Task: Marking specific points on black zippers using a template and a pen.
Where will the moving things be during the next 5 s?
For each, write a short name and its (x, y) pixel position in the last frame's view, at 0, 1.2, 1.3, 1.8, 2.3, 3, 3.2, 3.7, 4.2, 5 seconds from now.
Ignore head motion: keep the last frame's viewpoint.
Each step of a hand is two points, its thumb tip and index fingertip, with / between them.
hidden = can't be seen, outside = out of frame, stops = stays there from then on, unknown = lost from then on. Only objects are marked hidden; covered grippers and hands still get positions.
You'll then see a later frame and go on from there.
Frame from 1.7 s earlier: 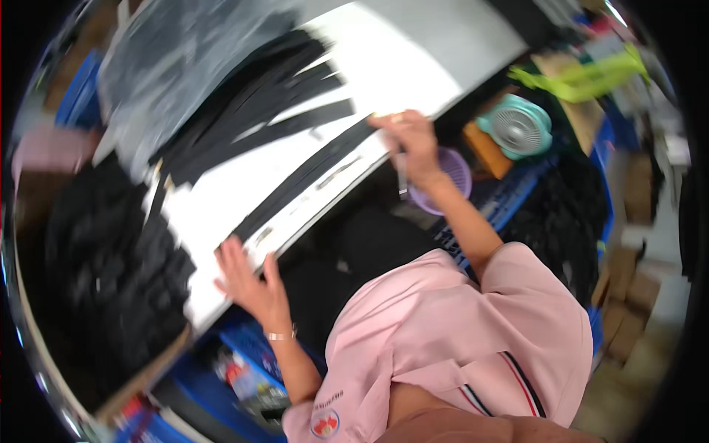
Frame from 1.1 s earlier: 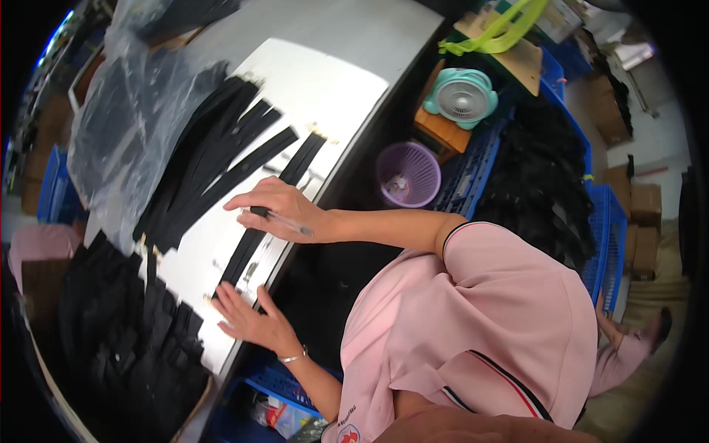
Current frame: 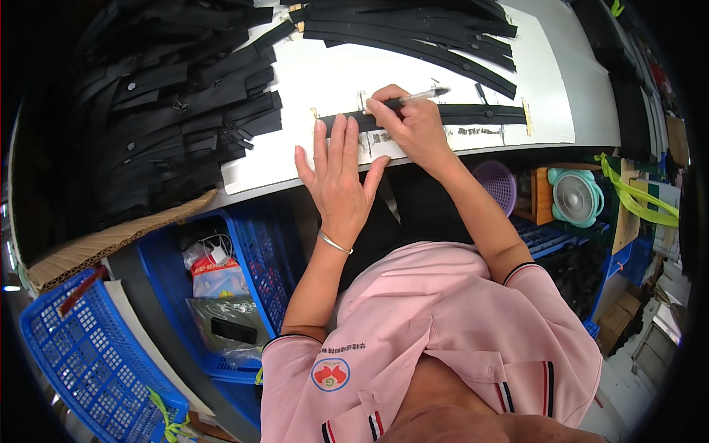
clear pen with black grip: (408, 100) (475, 95) (473, 95) (470, 101) (458, 94) (530, 107) (522, 106) (521, 109) (519, 111) (540, 123)
black zipper: (423, 114) (430, 113) (431, 115) (432, 115) (434, 116) (441, 111) (437, 114) (437, 113) (430, 112) (420, 55)
left hand: (384, 159)/(352, 123) (384, 155)/(356, 119) (416, 143)/(408, 112) (427, 122)/(427, 116) (426, 123)/(426, 116) (466, 120)/(468, 110) (485, 119)/(487, 112) (482, 120)/(485, 114) (477, 119)/(487, 108) (288, 104)/(306, 63)
right hand: (372, 109)/(376, 113) (445, 93)/(444, 101) (442, 94)/(443, 102) (442, 98)/(440, 104) (440, 108)/(440, 114) (507, 97)/(500, 104) (500, 98)/(497, 103) (499, 102)/(495, 108) (499, 107)/(494, 114) (514, 106)/(509, 109)

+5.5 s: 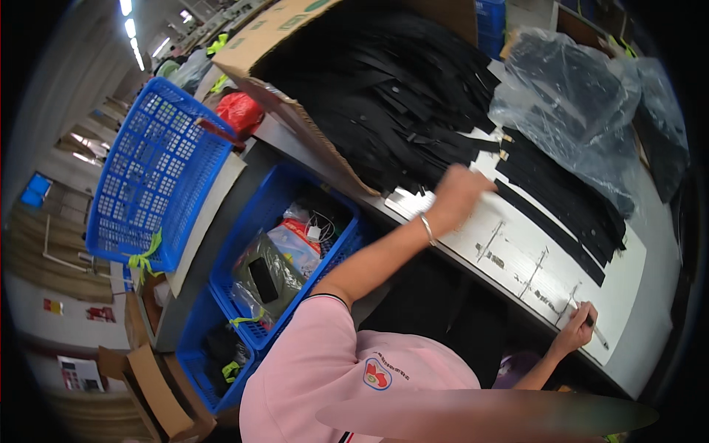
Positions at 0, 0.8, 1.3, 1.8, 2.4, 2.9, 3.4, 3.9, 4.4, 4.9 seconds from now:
clear pen with black grip: (593, 326) (558, 345) (560, 343) (553, 288) (523, 246) (520, 245) (567, 274) (558, 273) (557, 277) (550, 272)
left hand: (481, 193)/(490, 193) (512, 286)/(527, 265) (477, 260)/(486, 230) (478, 262)/(486, 231) unknown
right hand: (585, 307)/(583, 303) (566, 321)/(580, 309) (567, 322)/(580, 312) (538, 262)/(537, 250) (500, 236)/(500, 233) (495, 243)/(494, 243) (544, 257)/(537, 256) (542, 262)/(539, 264) (541, 264)/(540, 265) (535, 269)/(534, 271)

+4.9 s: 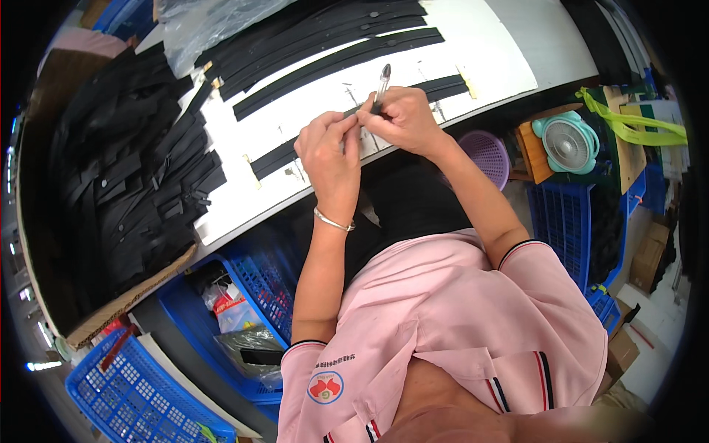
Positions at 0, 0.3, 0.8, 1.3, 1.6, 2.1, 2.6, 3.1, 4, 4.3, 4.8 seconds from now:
clear pen with black grip: (380, 95) (473, 65) (453, 67) (453, 75) (447, 74) (449, 74) (475, 79) (471, 76) (444, 275) (413, 301) (469, 174)
black zipper: (357, 119) (353, 119) (357, 119) (357, 121) (355, 121) (327, 56) (326, 64) stops
black zipper: hidden hidden hidden hidden hidden hidden hidden (155, 191) (289, 149) (319, 141) (353, 127)
left hand: (356, 128)/(352, 123) (352, 129)/(350, 123) (417, 103)/(416, 96) (418, 103)/(417, 96) (414, 103)/(417, 95) (343, 56)/(345, 33) (257, 144)/(264, 109) (176, 165)/(173, 162) (351, 119)/(352, 111) (381, 112)/(382, 105) (418, 113)/(424, 103)
right hand: (363, 112)/(367, 113) (437, 73)/(427, 81) (428, 74)/(423, 79) (429, 81)/(428, 85) (428, 84)/(429, 89) (425, 82)/(426, 89) (443, 77)/(440, 82) (439, 76)/(435, 80) (438, 296)/(422, 301) (403, 307)/(396, 313) (435, 153)/(441, 141)

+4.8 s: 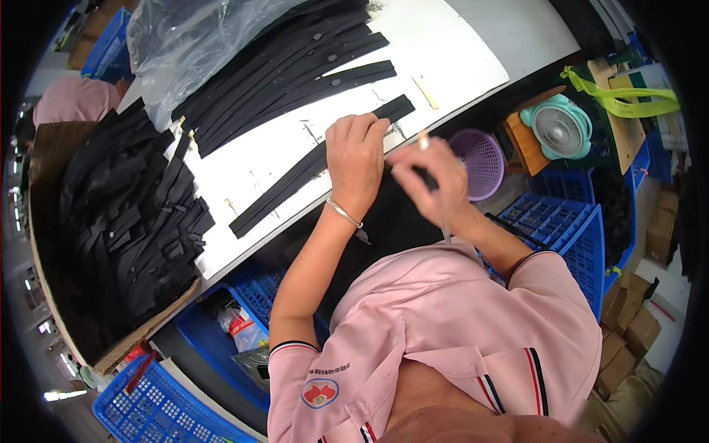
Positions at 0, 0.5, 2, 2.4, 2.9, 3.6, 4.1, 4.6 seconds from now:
clear pen with black grip: (435, 190) (432, 146) (395, 147) (300, 154) (298, 157) (356, 121) (358, 117) (364, 115)
black zipper: (319, 158) (315, 142) (317, 154) (314, 154) (314, 155) (321, 151) stops
left hand: (381, 133)/(385, 122) (338, 179)/(314, 149) (307, 207)/(258, 195) stops
right hand: (398, 173)/(400, 162) (406, 130)/(414, 109) (351, 133)/(338, 112) (268, 175)/(273, 172) (269, 177)/(272, 173) (311, 138)/(314, 140) (324, 131)/(333, 133) (331, 135)/(330, 134)

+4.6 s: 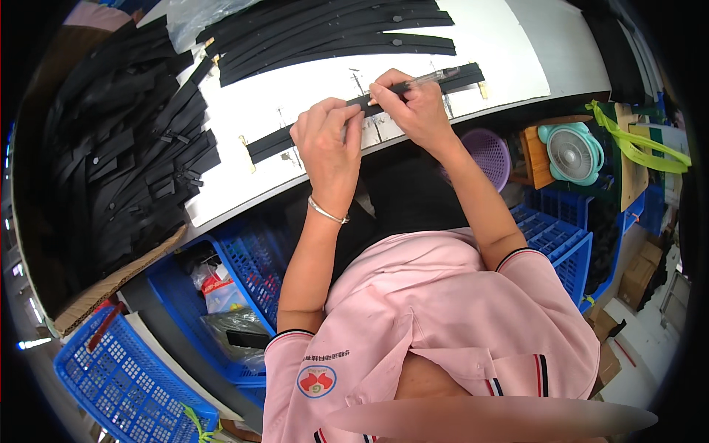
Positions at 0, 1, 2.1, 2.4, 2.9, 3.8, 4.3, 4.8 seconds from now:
clear pen with black grip: (414, 83) (487, 67) (429, 51) (494, 152) (544, 256) (546, 218) (544, 188) (417, 106)
black zipper: (363, 106) (358, 104) (338, 99) (354, 90) (354, 91) (363, 98) (363, 98) (356, 102)
blue plastic crate: (548, 249) (548, 249) (548, 249) (548, 249) (526, 291) (536, 258) (551, 243) (551, 243)
left hand: (359, 117)/(356, 112) (384, 109)/(380, 98) (411, 86)/(408, 78) (415, 84)/(409, 72) (412, 84)/(407, 72) (415, 112)/(411, 77) unknown
right hand: (375, 93)/(373, 93) (447, 62)/(444, 71) (417, 72)/(418, 73) (486, 121)/(502, 112) (546, 248)/(552, 260) (549, 232)/(554, 241) (542, 179)/(556, 180) (398, 99)/(395, 63)

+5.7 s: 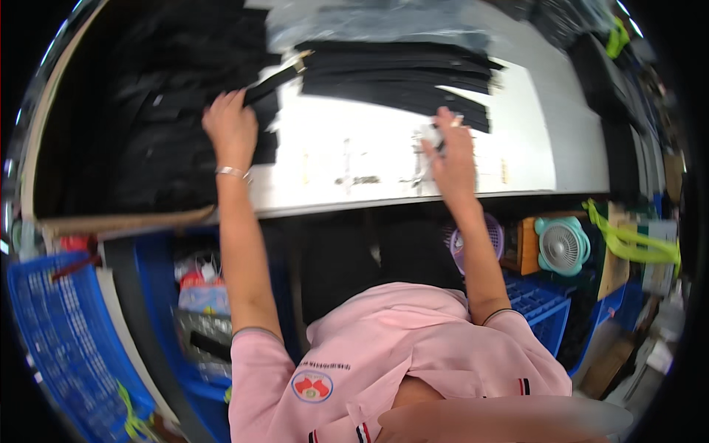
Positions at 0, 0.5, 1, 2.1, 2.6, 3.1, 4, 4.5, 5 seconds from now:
clear pen with black grip: (441, 146) (448, 169) (453, 210) (429, 153) (390, 156) (388, 158) (453, 157) (454, 159) (483, 167)
black zipper: (216, 111) (283, 153) (381, 168) (403, 163) (399, 164) (400, 165) (403, 167) stops
left hand: (246, 104)/(244, 93) (323, 134)/(328, 126) (409, 168)/(416, 144) (355, 196)/(338, 166) (358, 197)/(341, 166) (358, 196)/(340, 166) (356, 196)/(341, 165) (402, 177)/(403, 167) (399, 178)/(401, 168)
right hand: (423, 145)/(436, 121) (433, 151)/(451, 137) (443, 190)/(457, 172) (393, 151)/(385, 150) (356, 158)/(357, 155) (355, 167)/(358, 169) (423, 153)/(422, 157) (423, 154)/(421, 160) (452, 164)/(443, 170)

